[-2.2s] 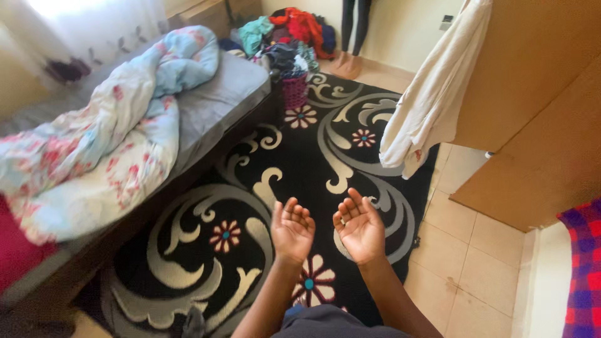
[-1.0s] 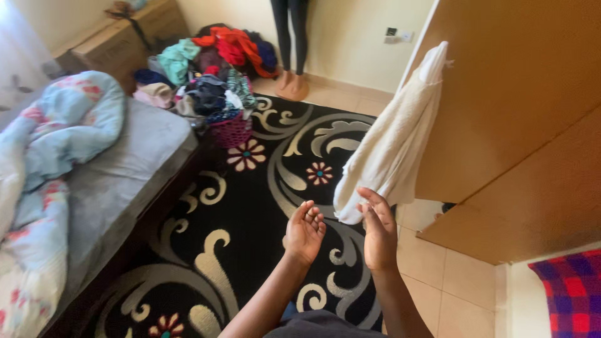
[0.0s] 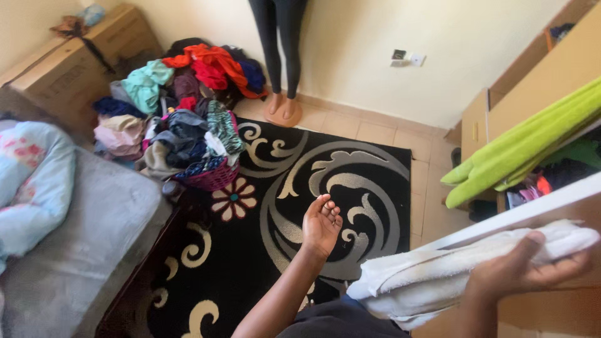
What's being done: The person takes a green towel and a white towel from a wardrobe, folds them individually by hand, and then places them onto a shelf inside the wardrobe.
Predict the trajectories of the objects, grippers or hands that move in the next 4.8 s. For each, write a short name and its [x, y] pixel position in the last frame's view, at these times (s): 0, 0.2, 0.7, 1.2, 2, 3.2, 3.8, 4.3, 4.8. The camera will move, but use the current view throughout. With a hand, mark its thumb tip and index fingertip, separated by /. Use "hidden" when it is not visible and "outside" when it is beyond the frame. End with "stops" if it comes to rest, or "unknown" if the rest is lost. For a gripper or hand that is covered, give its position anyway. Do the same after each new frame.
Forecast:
green towel: [521, 150] [521, 150] [521, 150] [521, 150] [521, 150] [557, 168] [553, 155] [571, 168] [552, 179]
off-white frayed towel: [446, 272] [438, 249] [434, 211] [461, 183] [512, 143] [572, 108] [596, 95] outside outside
wooden wardrobe door: [549, 253] [538, 187] outside outside outside outside outside outside outside
left hand: [321, 197]/[326, 199] [333, 175]/[338, 176] [396, 129]/[401, 130] [443, 108]/[448, 110] [520, 92]/[521, 96] outside outside outside [575, 116]/[586, 116]
right hand: [532, 233]/[586, 241] [504, 188]/[545, 192] [511, 142]/[545, 147] [542, 122]/[578, 127] outside outside outside outside outside

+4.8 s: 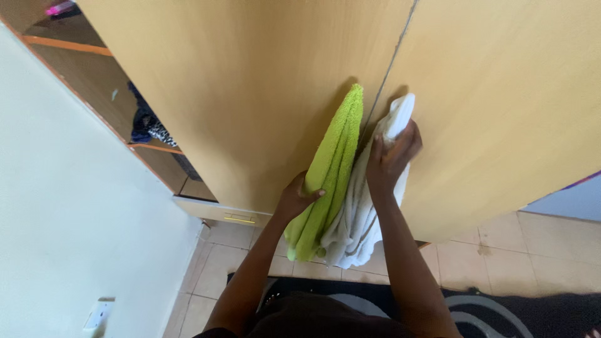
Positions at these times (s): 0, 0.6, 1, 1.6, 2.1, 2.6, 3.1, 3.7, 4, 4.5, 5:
green towel: [329, 174] [326, 165] [328, 164] [324, 174] [324, 173] [305, 160] [279, 271] [279, 287] [289, 288] outside outside
off-white frayed towel: [364, 197] [351, 294] stops
left hand: [323, 192]/[311, 170] [325, 181]/[320, 166] [325, 185]/[321, 176] [322, 209]/[319, 204] [320, 226]/[315, 220] [312, 264]/[313, 264] [261, 234]/[263, 240] [182, 185]/[187, 189] [139, 233]/[198, 240] [179, 229]/[195, 215] [180, 230]/[192, 217]
right hand: [381, 135]/[408, 121] [339, 159]/[346, 146] [337, 177]/[339, 167] [329, 175]/[330, 170] [340, 162]/[345, 149] [360, 144]/[320, 123] [360, 236]/[333, 234] [385, 309]/[370, 290] outside outside outside

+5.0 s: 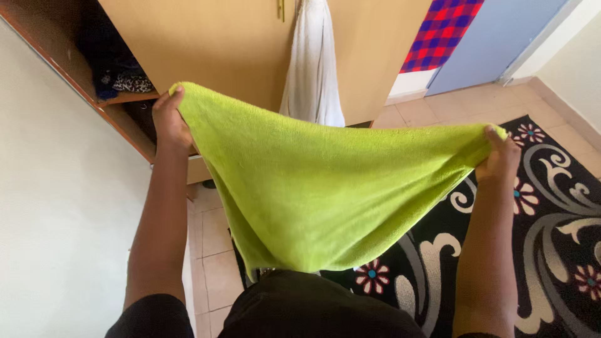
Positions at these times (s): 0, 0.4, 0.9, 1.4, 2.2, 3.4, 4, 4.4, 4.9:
green towel: [324, 183] [323, 136] [323, 184] [314, 207] [303, 179] [315, 124] [328, 156] [326, 180] [336, 175]
left hand: [179, 87]/[184, 83] [133, 37]/[136, 38] [169, 96]/[165, 85] [321, 112]/[324, 106] [306, 91]/[303, 99] [259, 93]/[250, 64] [277, 134]/[277, 138] [289, 139]/[274, 115] [293, 140]/[293, 119]
right hand: [490, 128]/[487, 126] [527, 111]/[530, 118] [544, 132]/[528, 117] [340, 107]/[332, 105] [324, 183]/[324, 159] [383, 125]/[384, 118] [376, 161]/[378, 157] [384, 162]/[391, 147] [403, 171]/[410, 157]

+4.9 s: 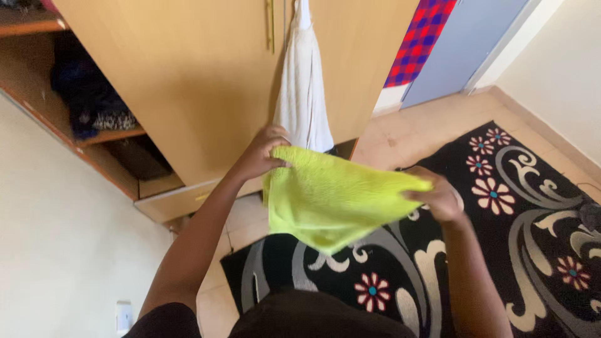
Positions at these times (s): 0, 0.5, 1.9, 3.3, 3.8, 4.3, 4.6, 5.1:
green towel: [333, 197] [339, 225] [313, 212] [280, 241] [203, 215] [116, 191] [80, 168] [27, 125]
left hand: [289, 165]/[288, 145] [351, 139]/[343, 132] [290, 189]/[311, 182] [247, 209]/[265, 199] [184, 234]/[195, 222] [111, 210]/[122, 216] [83, 189]/[90, 193] [44, 166]/[50, 167]
right hand: [398, 190]/[403, 175] [339, 218]/[349, 198] [350, 199]/[348, 193] [318, 212]/[307, 209] [245, 192]/[240, 190] [170, 171]/[173, 169] [125, 160]/[141, 156] [65, 132]/[88, 125]

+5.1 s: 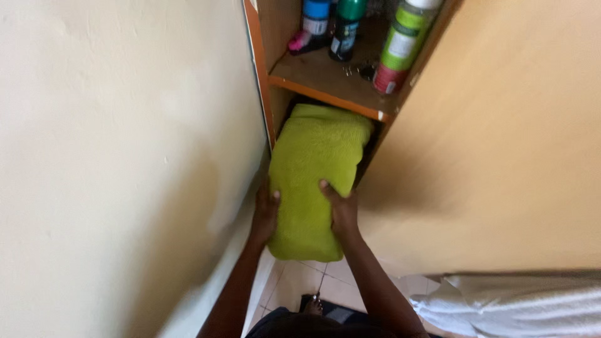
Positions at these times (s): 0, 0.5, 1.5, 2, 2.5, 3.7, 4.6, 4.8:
green towel: [313, 178] [330, 124] [345, 139] [313, 119] [323, 129] [342, 137] stops
off-white frayed towel: [512, 305] [512, 305] [512, 305] [512, 305] [512, 305] [512, 305] [561, 290] outside
left hand: [275, 190]/[269, 177] [328, 138]/[328, 121] [329, 150]/[328, 126] [327, 149]/[326, 128] [328, 166]/[322, 148] [586, 274]/[595, 265] outside outside
right hand: [320, 181]/[332, 171] [351, 109]/[370, 107] [328, 119]/[345, 110] [323, 107]/[335, 97] [307, 161]/[315, 144] outside outside outside

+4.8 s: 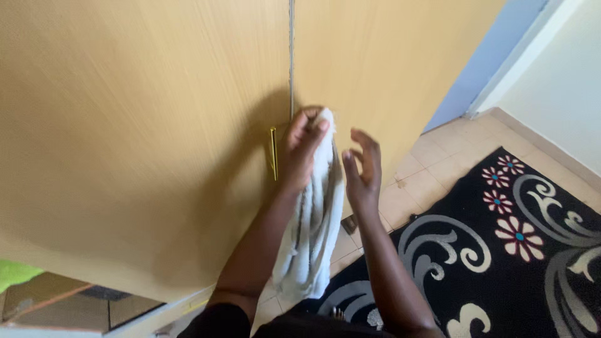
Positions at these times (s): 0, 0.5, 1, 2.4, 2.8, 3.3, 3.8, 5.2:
off-white frayed towel: [312, 211] [270, 198] [262, 205] [291, 210] stops
white cloth with orange print: hidden [296, 124] [296, 124] [454, 306] outside outside [415, 317] outside
left hand: [324, 121]/[327, 113] [202, 126]/[204, 123] [225, 171]/[216, 163] [485, 293]/[487, 248] outside [351, 255]/[370, 245] [340, 199]/[335, 201] [339, 187]/[348, 181]
right hand: [346, 154]/[353, 133] [297, 150]/[296, 148] [271, 147]/[272, 139] [433, 290]/[440, 277] [532, 322]/[515, 300] outside/[517, 311] outside outside

